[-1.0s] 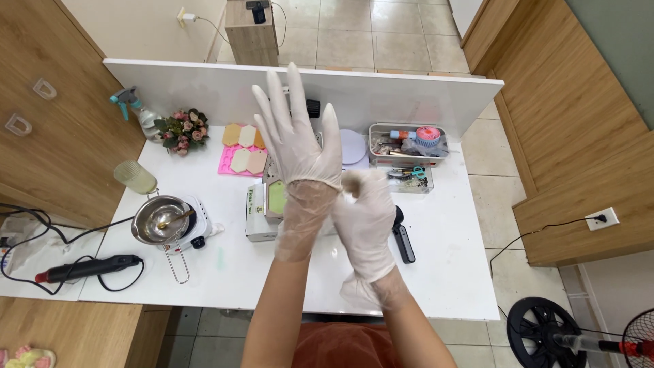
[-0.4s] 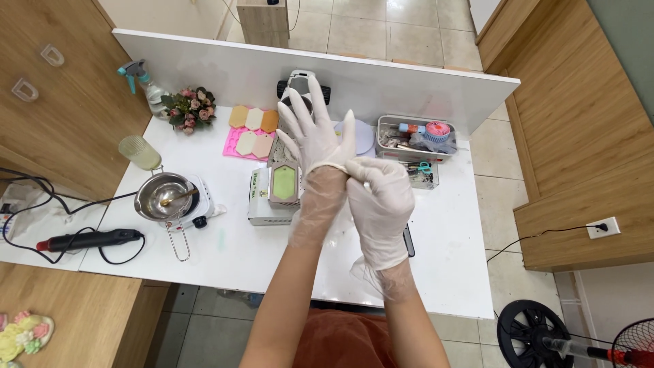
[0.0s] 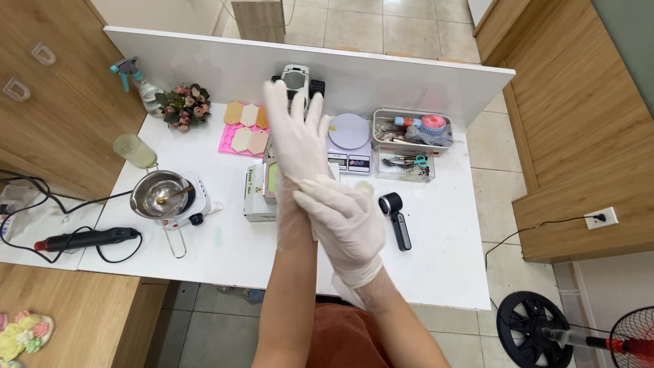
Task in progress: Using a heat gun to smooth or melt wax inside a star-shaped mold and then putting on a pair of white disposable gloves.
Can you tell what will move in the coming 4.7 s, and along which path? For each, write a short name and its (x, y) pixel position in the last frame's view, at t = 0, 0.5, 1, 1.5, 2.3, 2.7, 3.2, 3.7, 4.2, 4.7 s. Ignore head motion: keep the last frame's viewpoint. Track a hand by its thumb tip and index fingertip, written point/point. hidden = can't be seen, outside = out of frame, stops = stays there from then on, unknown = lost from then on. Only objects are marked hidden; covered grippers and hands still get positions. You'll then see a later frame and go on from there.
left hand: (288, 98)/(293, 71) (254, 87)/(304, 35) (442, 117)/(422, 54) (389, 138)/(395, 90) (395, 93)/(390, 62) (343, 77)/(421, 17) (280, 98)/(311, 42) (307, 108)/(330, 56) (242, 105)/(274, 57) (247, 205)/(306, 58)
right hand: (309, 203)/(301, 192) (354, 201)/(371, 194) (419, 198)/(442, 191) (393, 174)/(406, 153) (399, 176)/(402, 165) (395, 199)/(419, 190) (388, 202)/(403, 181) (386, 205)/(399, 194) (407, 203)/(407, 195) (365, 231)/(331, 239)

